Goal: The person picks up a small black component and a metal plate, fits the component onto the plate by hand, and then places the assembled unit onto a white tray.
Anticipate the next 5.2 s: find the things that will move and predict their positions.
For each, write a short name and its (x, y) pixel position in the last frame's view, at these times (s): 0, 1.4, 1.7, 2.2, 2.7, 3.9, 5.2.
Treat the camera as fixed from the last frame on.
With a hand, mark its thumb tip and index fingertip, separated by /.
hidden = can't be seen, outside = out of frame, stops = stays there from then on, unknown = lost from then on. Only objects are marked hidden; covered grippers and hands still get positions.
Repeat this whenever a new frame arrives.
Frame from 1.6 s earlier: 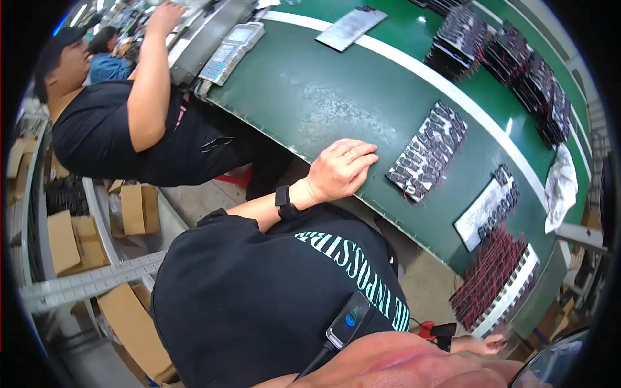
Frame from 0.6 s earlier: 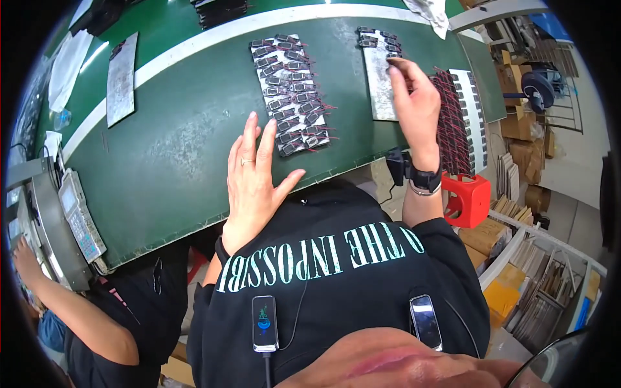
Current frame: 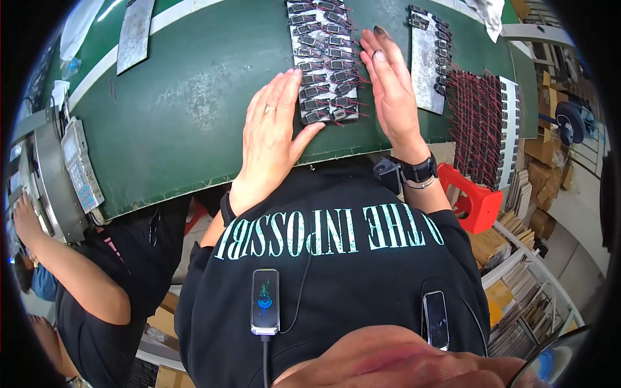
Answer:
left hand: (317, 127)/(297, 71) (333, 92)/(310, 46) (310, 70)/(300, 32) (301, 75)/(306, 39) (316, 95)/(307, 51) (308, 81)/(308, 53) (309, 130)/(307, 109)
right hand: (380, 53)/(376, 31) (345, 61)/(342, 42) (341, 60)/(340, 37) (348, 62)/(343, 41) (342, 66)/(337, 43) (341, 70)/(335, 54) (371, 96)/(347, 82)

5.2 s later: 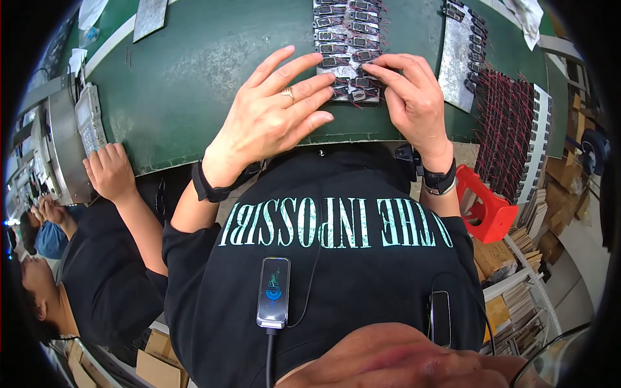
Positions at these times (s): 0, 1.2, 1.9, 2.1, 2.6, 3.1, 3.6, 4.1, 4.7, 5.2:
small black wired assembly: (470, 85) (470, 85) (462, 90) (462, 90) (444, 95) (320, 98) (336, 98) (340, 97) (345, 96) (345, 96)
left hand: (324, 111)/(324, 88) (318, 101)/(324, 93) (320, 90)/(321, 82) (322, 88)/(322, 79) (294, 82)/(294, 74) (296, 85)/(296, 77) (314, 103)/(317, 92) (356, 88)/(355, 61) (335, 71)/(341, 52) (340, 99)/(347, 89)
right hand: (395, 83)/(371, 65) (472, 95)/(474, 82) (461, 98)/(463, 86) (462, 96)/(465, 83) (436, 99)/(441, 80) (335, 110)/(324, 99) (390, 85)/(387, 72) (383, 65)/(380, 53) (376, 72)/(376, 63) (380, 91)/(379, 80)

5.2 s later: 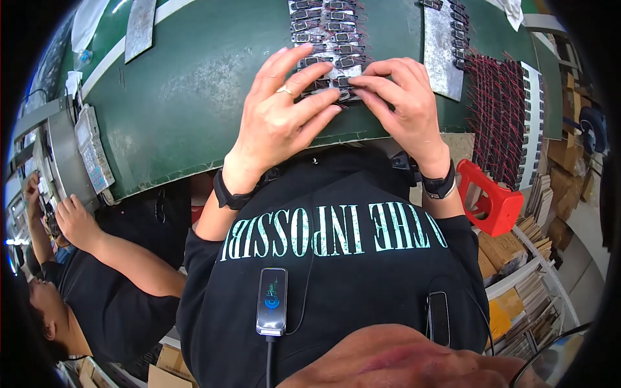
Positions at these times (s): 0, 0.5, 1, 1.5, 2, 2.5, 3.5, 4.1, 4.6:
left hand: (325, 100)/(330, 90) (338, 96)/(342, 86) (339, 95)/(341, 82) (351, 103)/(353, 79) (352, 73)/(341, 40) (351, 50)/(336, 15) (344, 7)/outside (305, 6)/outside (129, 131)/(117, 134)

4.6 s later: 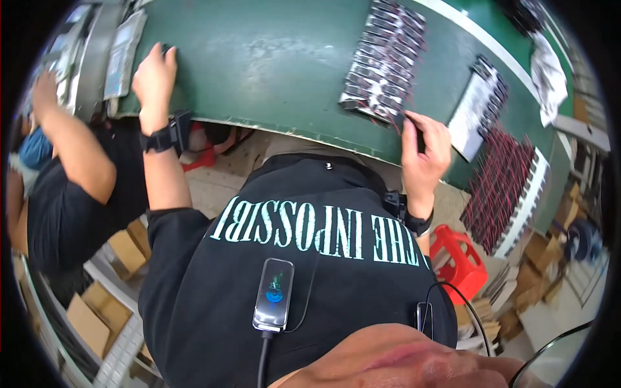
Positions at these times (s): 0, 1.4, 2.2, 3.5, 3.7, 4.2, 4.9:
small black plastic housing: (166, 49) (289, 43) (278, 43) (377, 91) (378, 95) (380, 99) (385, 106)
small black component with red wires: hidden hidden (550, 174) (383, 91) (383, 95) (383, 98) (384, 105)
left hand: (174, 47)/(160, 44) (276, 48)/(278, 31) (282, 52)/(273, 34) (368, 97)/(379, 78) (370, 100)/(381, 82) (369, 103)/(380, 86) (371, 109)/(379, 93)
right hand: (410, 123)/(411, 115) (525, 270)/(536, 263) (551, 180)/(549, 173) (390, 100)/(390, 88) (391, 102)/(390, 90) (390, 103)/(388, 93) (391, 110)/(391, 96)

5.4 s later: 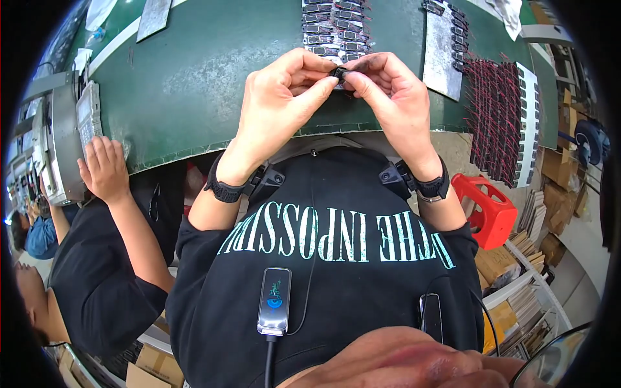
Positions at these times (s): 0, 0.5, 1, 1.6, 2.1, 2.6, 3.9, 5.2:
metal plate partly filled with black components: (443, 48) (443, 48) (443, 48) (443, 48) (413, 39) (388, 19) (305, 9) (313, 19)
small black plastic housing: (339, 74) (343, 78) (337, 75) (432, 106) (438, 101) (463, 111) (309, 126) (345, 105)
small black component with red wires: (341, 73) (345, 77) (338, 75) (435, 106) (441, 102) (465, 111) (310, 126) (346, 105)
left hand: (331, 82)/(329, 67) (335, 86)/(333, 71) (333, 87)/(331, 76) (434, 3)/outside outside outside outside outside
right hand: (351, 78)/(351, 69) (355, 77)/(351, 70) (339, 84)/(336, 67) (432, 109)/(437, 99) (441, 106)/(445, 94) (459, 113)/(465, 102) (320, 127)/(315, 121) (354, 112)/(352, 102)

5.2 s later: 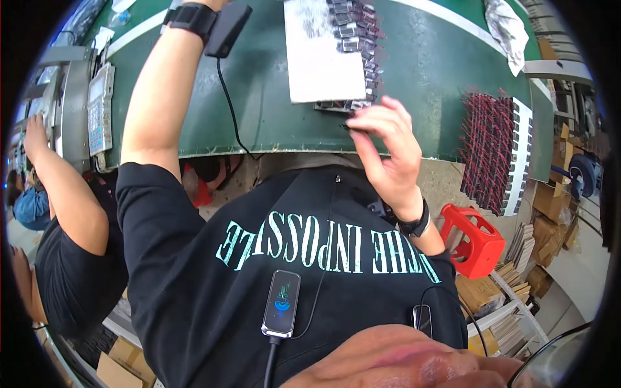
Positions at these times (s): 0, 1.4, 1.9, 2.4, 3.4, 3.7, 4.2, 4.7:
metal plate partly filled with black components: (328, 41) (346, 49) stops
small black plastic housing: (346, 126) (380, 79) (368, 83) (368, 83) hidden hidden hidden hidden
small black component with red wires: (347, 126) (381, 78) (369, 83) (369, 83) hidden hidden hidden hidden
small black plastic housing: hidden (123, 104) (123, 104) (123, 104) hidden hidden (232, 62) (229, 60)
left hand: outside (355, 117)/(365, 76) (357, 123)/(363, 68) (348, 63)/(346, 15) (177, 85)/(154, 74) (233, 76)/(226, 46) (228, 63)/(227, 55) (242, 69)/(239, 62)
right hand: (354, 134)/(354, 125) (381, 82)/(385, 65) (414, 58)/(419, 38) (414, 81)/(424, 57) (438, 154)/(431, 138) (532, 201)/(530, 181) (526, 118)/(525, 111) (541, 159)/(541, 148)

